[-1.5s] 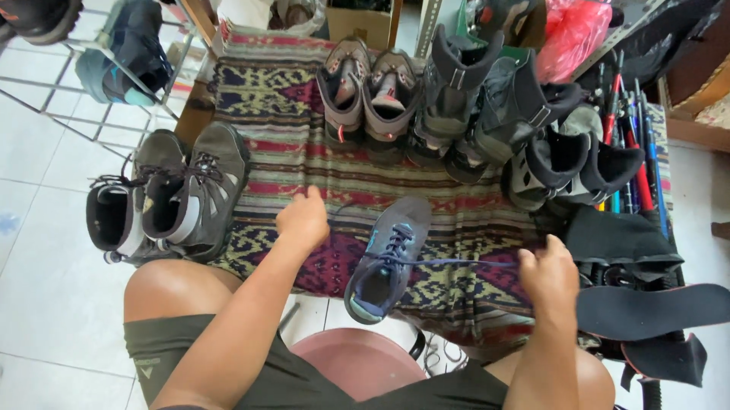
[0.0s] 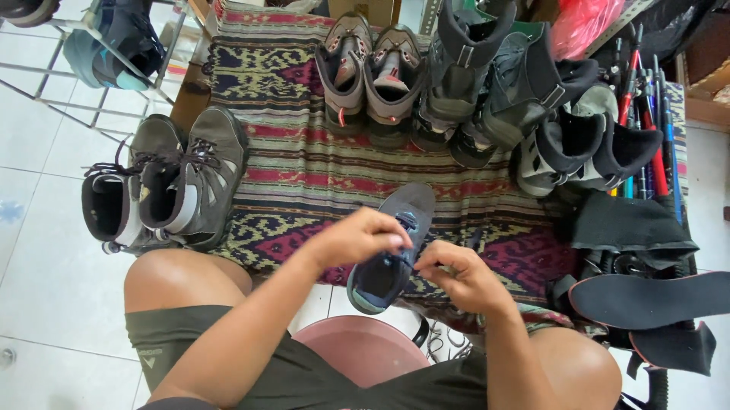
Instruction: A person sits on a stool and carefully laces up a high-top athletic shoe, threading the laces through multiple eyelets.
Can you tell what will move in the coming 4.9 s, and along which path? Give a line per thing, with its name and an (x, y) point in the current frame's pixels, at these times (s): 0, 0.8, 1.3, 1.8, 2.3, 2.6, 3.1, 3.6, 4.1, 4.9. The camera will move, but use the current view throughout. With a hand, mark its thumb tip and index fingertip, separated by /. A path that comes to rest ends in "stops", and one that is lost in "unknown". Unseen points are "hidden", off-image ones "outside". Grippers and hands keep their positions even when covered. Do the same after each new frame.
navy blue shoelace: (407, 251) (409, 238) (407, 240) (407, 238) (396, 247) (400, 246) (399, 245) (412, 242) (399, 247) (404, 234)
left hand: (400, 237)/(411, 239) (406, 238)/(411, 233) (405, 248)/(406, 252) (404, 244)/(403, 243) (370, 237)/(364, 240) (374, 227)/(369, 233) (391, 208)/(387, 215) (411, 252)/(411, 247) (410, 227)/(409, 231) (401, 238)/(401, 234)
right hand: (419, 269)/(418, 272) (403, 252)/(408, 254) (413, 248)/(411, 243) (406, 252)/(410, 252) (428, 258)/(435, 252) (439, 254)/(436, 240) (434, 239)/(436, 230) (431, 239)/(435, 228) (368, 287)/(363, 272) (396, 249)/(400, 242)

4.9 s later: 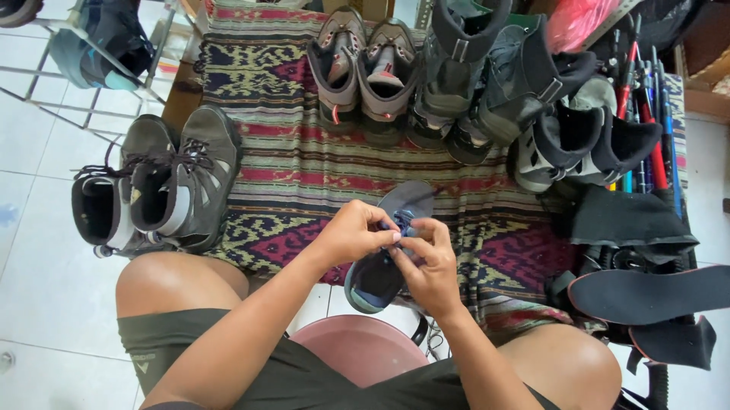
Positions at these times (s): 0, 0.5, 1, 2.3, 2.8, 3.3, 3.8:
navy blue shoelace: (400, 233) (399, 239) (393, 243) (388, 240) stops
left hand: (397, 238)/(397, 233) (396, 238)/(397, 247) (381, 236)/(370, 239) (379, 205)/(373, 216) (380, 264)/(386, 217) (374, 252)/(379, 230) (380, 254)/(385, 218)
right hand: (392, 249)/(396, 242) (401, 248)/(404, 250) (426, 261)/(434, 268) (436, 233)/(438, 226) (392, 258)/(398, 234) (387, 268)/(391, 257) (392, 256)/(394, 256)

